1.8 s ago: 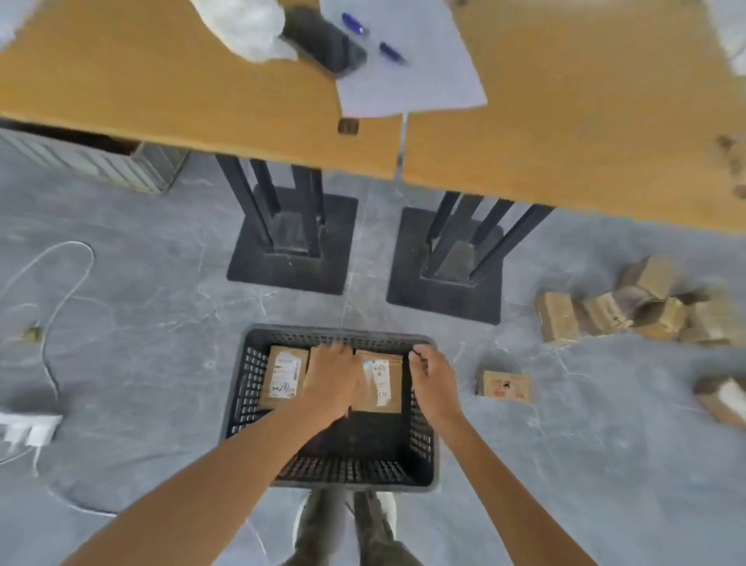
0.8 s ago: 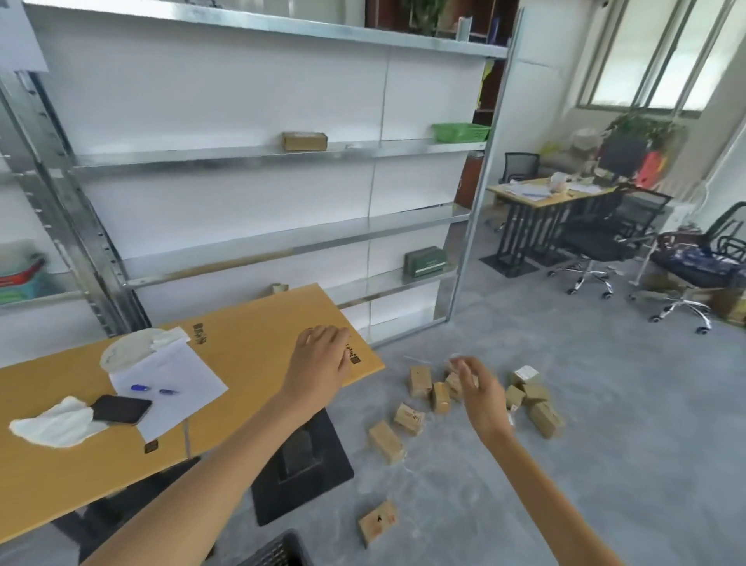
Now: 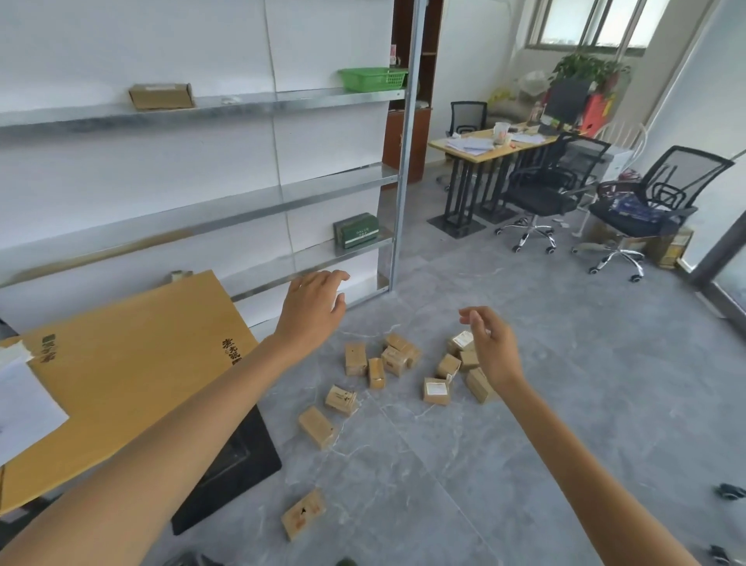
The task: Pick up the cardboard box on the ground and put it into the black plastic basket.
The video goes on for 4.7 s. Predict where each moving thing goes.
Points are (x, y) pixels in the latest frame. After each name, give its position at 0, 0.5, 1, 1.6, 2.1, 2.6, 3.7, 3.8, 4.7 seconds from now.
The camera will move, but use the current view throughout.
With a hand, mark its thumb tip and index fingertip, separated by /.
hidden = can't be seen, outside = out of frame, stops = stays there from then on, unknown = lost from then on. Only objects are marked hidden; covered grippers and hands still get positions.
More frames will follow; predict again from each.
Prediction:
cardboard box with label marked 786: (356, 358) (356, 358) (356, 358) (356, 358) (356, 358) (358, 330) (343, 104) (345, 110) (345, 153)
left hand: (339, 293)/(345, 275) (341, 254)/(343, 244) (347, 223)/(348, 219) (341, 249)/(340, 247) (345, 344)/(340, 340) (355, 330)/(351, 326) (329, 96)/(336, 105) (327, 98)/(344, 107) (335, 148)/(331, 128)
right hand: (473, 315)/(459, 315) (429, 264)/(420, 269) (391, 230)/(385, 234) (381, 254)/(378, 261) (367, 341)/(365, 343) (369, 327)/(366, 324) (362, 102)/(351, 106) (364, 104)/(348, 112) (361, 125)/(349, 118)

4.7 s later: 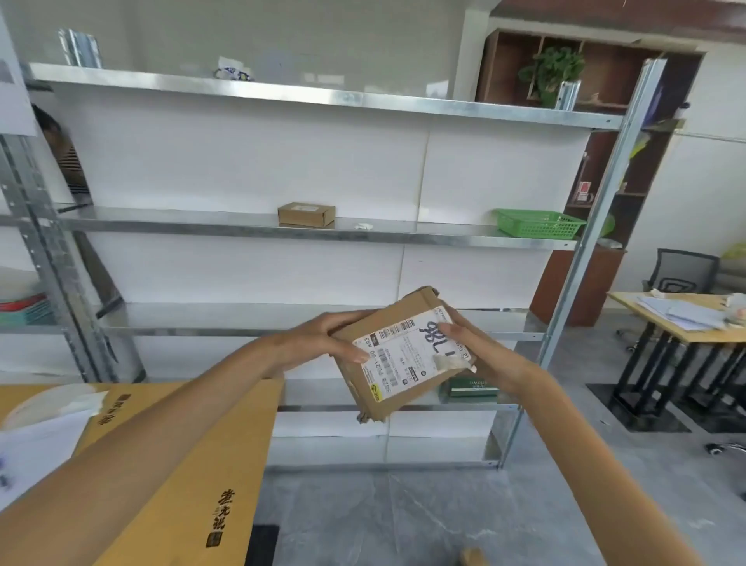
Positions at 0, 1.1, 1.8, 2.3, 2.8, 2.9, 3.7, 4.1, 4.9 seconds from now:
cardboard box with label marked 786: (402, 352) outside hidden hidden hidden hidden outside outside outside
left hand: (370, 355)/(388, 316) outside/(15, 504) unknown
right hand: (436, 323)/(433, 299) outside/(113, 492) unknown

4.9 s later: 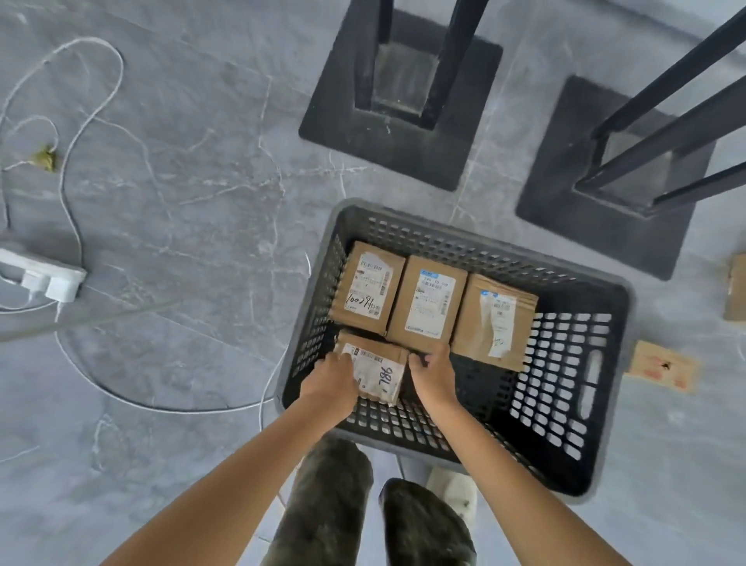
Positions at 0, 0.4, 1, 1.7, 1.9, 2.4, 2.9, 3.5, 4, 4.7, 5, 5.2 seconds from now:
left hand: (348, 373)/(348, 359) (584, 127)/(556, 146) unknown
right hand: (411, 354)/(430, 341) (718, 175)/(698, 138) unknown

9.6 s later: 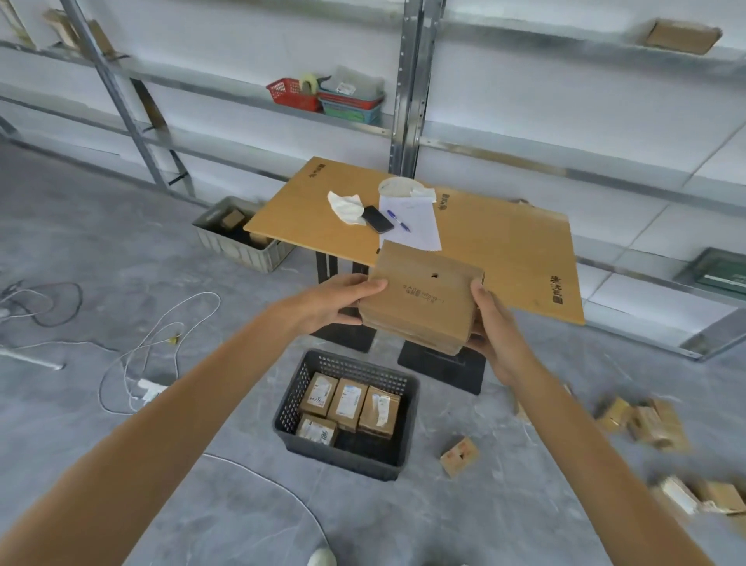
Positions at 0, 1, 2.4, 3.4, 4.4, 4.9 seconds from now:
plain taped cardboard box with small hole: (422, 296) (372, 400) (343, 424) hidden hidden hidden
left hand: (386, 284)/(386, 287) (357, 391)/(353, 389) (332, 421)/(334, 412) (471, 282)/(480, 274) outside outside
right hand: (471, 283)/(459, 285) (387, 390)/(390, 391) (365, 418)/(371, 418) (563, 364)/(557, 354) outside outside

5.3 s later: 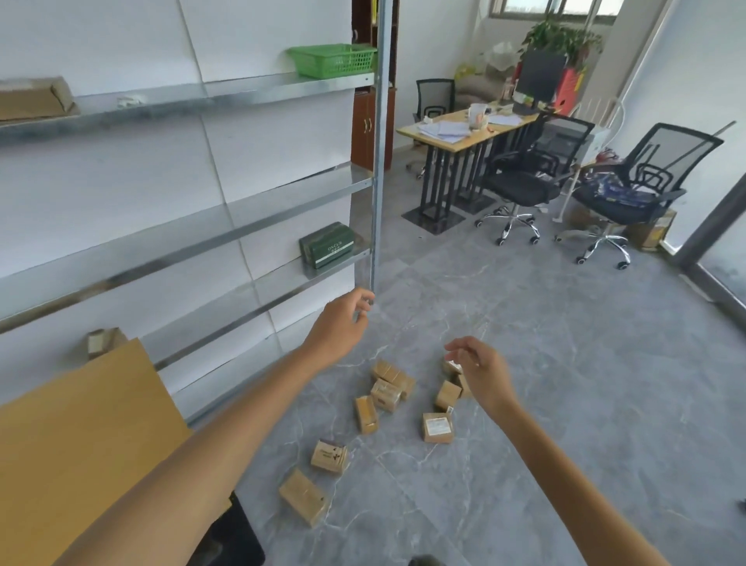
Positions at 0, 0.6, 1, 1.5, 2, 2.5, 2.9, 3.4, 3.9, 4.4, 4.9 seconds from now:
long cardboard box with white label: (394, 377) (394, 377) (394, 377) (397, 375) (407, 293) (416, 158) (440, 166) (418, 169) (380, 264) (299, 421) outside
left hand: (364, 309)/(372, 297) (404, 262)/(408, 259) (382, 321)/(383, 319) (381, 367)/(376, 359) (380, 293)/(381, 291) (386, 138)/(382, 146) (411, 129)/(405, 148) (408, 181)/(380, 186) (299, 225)/(238, 199) (148, 504)/(121, 465) unknown
right hand: (463, 354)/(446, 350) (459, 293)/(448, 293) (421, 343)/(418, 346) (413, 380)/(411, 382) (435, 286)/(431, 290) (453, 150)/(450, 156) (485, 154)/(482, 164) (439, 176)/(423, 182) (436, 260)/(400, 243) (391, 376)/(369, 338) outside

